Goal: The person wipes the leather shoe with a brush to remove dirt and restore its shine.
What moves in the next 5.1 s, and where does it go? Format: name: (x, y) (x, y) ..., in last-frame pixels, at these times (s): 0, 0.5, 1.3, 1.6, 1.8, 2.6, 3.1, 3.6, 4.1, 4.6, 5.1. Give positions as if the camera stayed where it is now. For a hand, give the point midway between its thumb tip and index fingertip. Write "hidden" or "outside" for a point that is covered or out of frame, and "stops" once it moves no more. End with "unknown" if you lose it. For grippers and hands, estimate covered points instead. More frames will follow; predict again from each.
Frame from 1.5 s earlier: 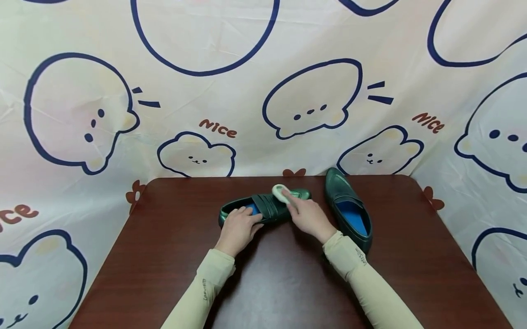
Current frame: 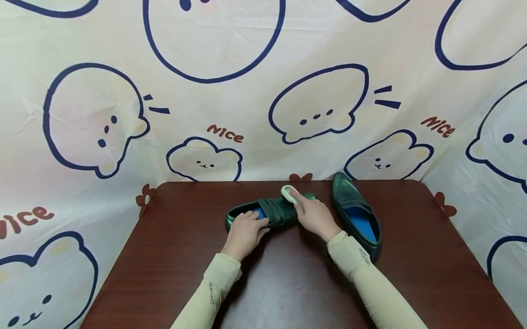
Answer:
pale green shoe brush: (292, 197) (317, 192) (282, 198) (292, 197) (302, 196) (283, 200) (292, 201) (310, 198) (291, 204) (289, 205) (320, 195)
right hand: (286, 197) (308, 194) (276, 199) (286, 198) (295, 196) (280, 200) (286, 202) (305, 199) (288, 204) (285, 206) (311, 199)

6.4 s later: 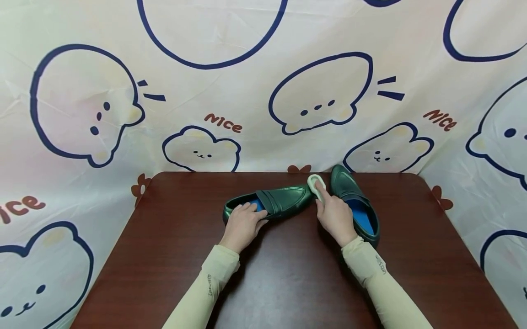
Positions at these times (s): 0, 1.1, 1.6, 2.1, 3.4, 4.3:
pale green shoe brush: (318, 188) (302, 198) (317, 188) (281, 195) (303, 187) (312, 187)
right hand: (309, 191) (296, 202) (308, 192) (277, 196) (298, 187) (304, 188)

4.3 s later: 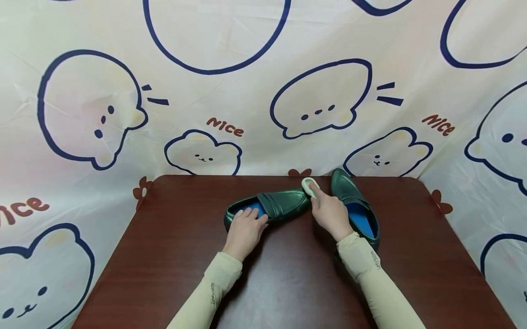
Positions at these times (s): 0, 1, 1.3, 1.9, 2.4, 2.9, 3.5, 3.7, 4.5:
green leather loafer: (270, 206) (270, 205) (272, 187) (273, 197) (273, 198) (278, 191) stops
pale green shoe brush: (312, 190) (308, 183) (309, 179) (289, 189) (284, 191) (253, 190) (250, 194) (256, 193) (247, 197)
left hand: (261, 224) (228, 203) (230, 193) (227, 204) (231, 207) (232, 199) stops
right hand: (304, 191) (302, 184) (302, 182) (285, 192) (278, 193) (250, 193) (246, 199) (253, 197) (245, 200)

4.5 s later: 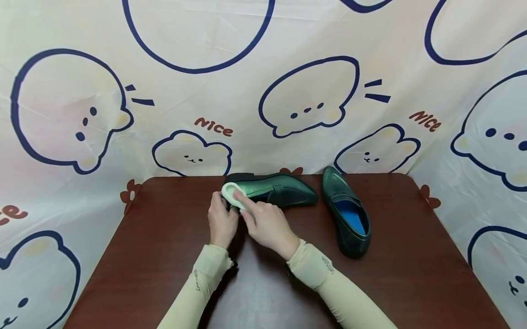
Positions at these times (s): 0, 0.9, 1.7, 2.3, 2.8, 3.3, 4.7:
pale green shoe brush: (236, 197) (247, 195) (247, 195) (239, 195) (242, 196) (259, 191) (257, 191)
right hand: (235, 201) (244, 199) (244, 200) (236, 200) (238, 198) (255, 192) (252, 194)

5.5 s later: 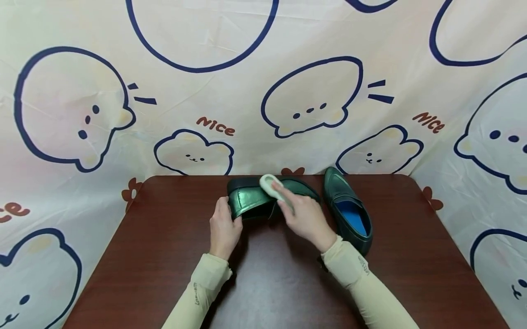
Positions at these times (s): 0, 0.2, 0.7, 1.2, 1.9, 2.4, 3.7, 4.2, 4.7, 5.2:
pale green shoe brush: (275, 190) (250, 205) (276, 194) (264, 191) (277, 187) (275, 185) (289, 184) (247, 190) (270, 187) (302, 178)
right hand: (269, 194) (250, 210) (272, 200) (261, 195) (271, 189) (271, 188) (283, 186) (245, 194) (266, 190) (293, 180)

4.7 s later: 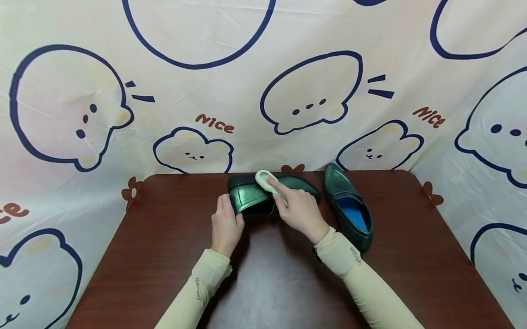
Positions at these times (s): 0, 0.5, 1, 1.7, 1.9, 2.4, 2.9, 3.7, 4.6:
green leather loafer: (272, 193) (271, 193) (273, 191) (271, 194) (271, 193) (268, 195) (268, 196) (266, 205) (265, 202)
pale green shoe brush: (270, 185) (302, 175) (264, 193) (304, 182) (310, 183) (291, 179) (288, 181) (284, 186) (282, 187)
left hand: (229, 203) (229, 203) (229, 202) (228, 203) (229, 200) (230, 195) (229, 205) (223, 216) (232, 211)
right hand: (266, 187) (293, 178) (262, 198) (297, 186) (304, 187) (285, 181) (282, 183) (277, 188) (277, 190)

